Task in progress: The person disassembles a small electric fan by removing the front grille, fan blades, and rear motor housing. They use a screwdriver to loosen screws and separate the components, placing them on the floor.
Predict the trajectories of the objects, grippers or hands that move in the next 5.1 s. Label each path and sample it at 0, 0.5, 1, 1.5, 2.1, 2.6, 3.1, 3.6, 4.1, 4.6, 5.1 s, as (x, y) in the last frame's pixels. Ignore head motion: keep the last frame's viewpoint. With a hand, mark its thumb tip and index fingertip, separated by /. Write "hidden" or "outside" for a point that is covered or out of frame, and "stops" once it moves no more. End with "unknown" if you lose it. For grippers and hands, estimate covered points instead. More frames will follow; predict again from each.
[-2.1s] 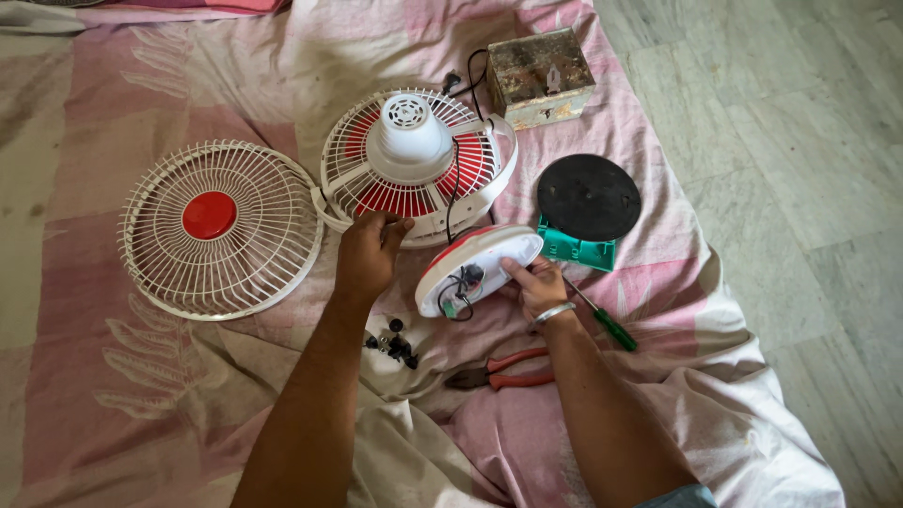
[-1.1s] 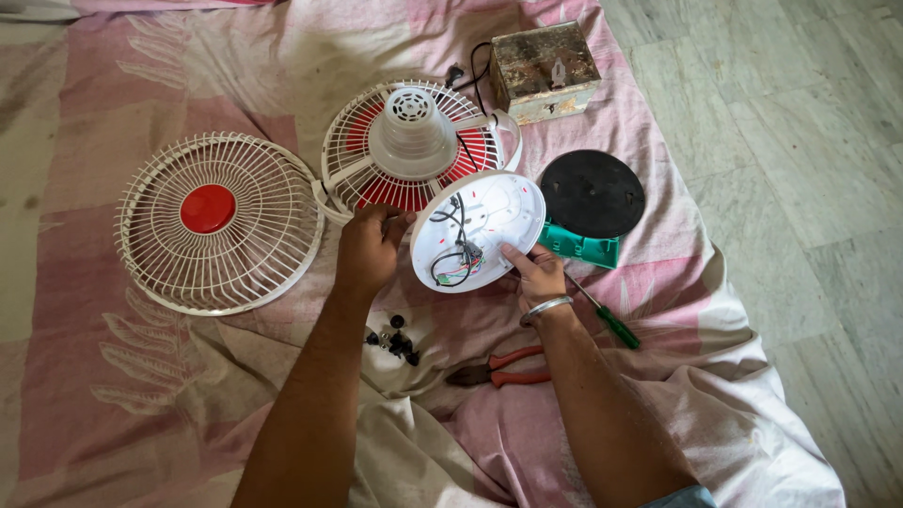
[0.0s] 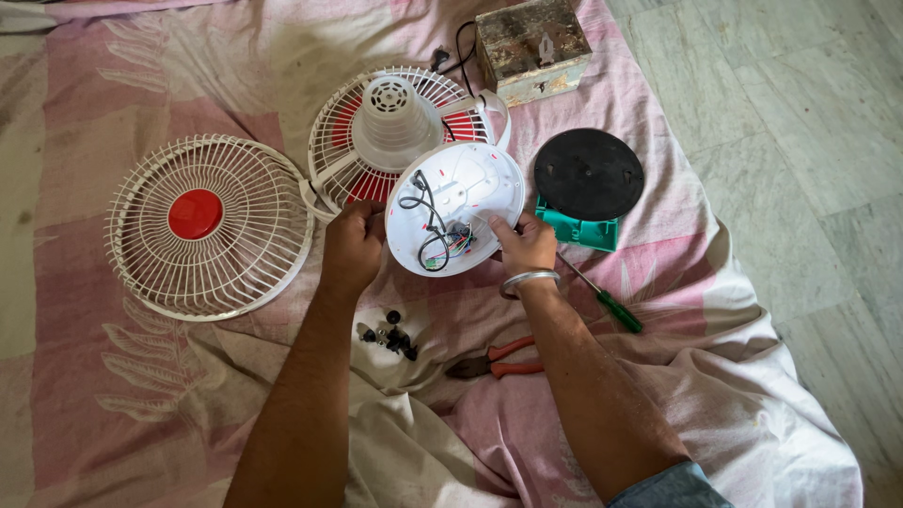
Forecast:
left hand: (383, 216)/(385, 211) (412, 236)/(390, 215) (404, 222)/(397, 210) (379, 223)/(380, 201) (350, 215)/(352, 181) (337, 187)/(348, 181) (391, 190)/(392, 174) (391, 204)/(391, 206) (406, 204)/(415, 192) (387, 181)/(402, 178) (353, 158)/(374, 138)
right hand: (493, 218)/(496, 216) (491, 213)/(503, 216) (480, 216)/(489, 209) (477, 210)/(494, 209) stops

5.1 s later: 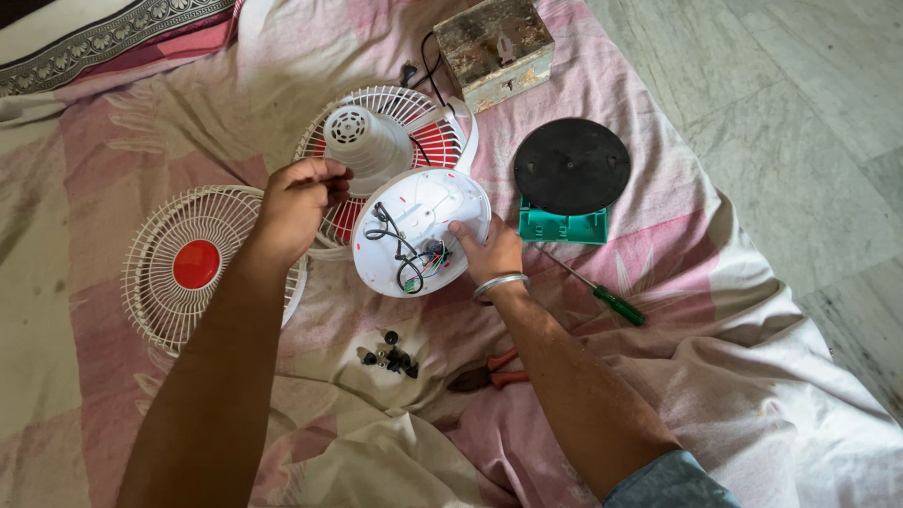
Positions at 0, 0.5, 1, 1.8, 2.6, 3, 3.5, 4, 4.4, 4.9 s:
left hand: (327, 194)/(343, 171) (361, 165)/(371, 150) (383, 156)/(406, 165) (386, 159)/(412, 185) (398, 188)/(402, 194) (401, 174)/(399, 186) (413, 153)/(379, 168) (422, 165)/(412, 173) (404, 138)/(396, 159) (387, 244)/(390, 232)

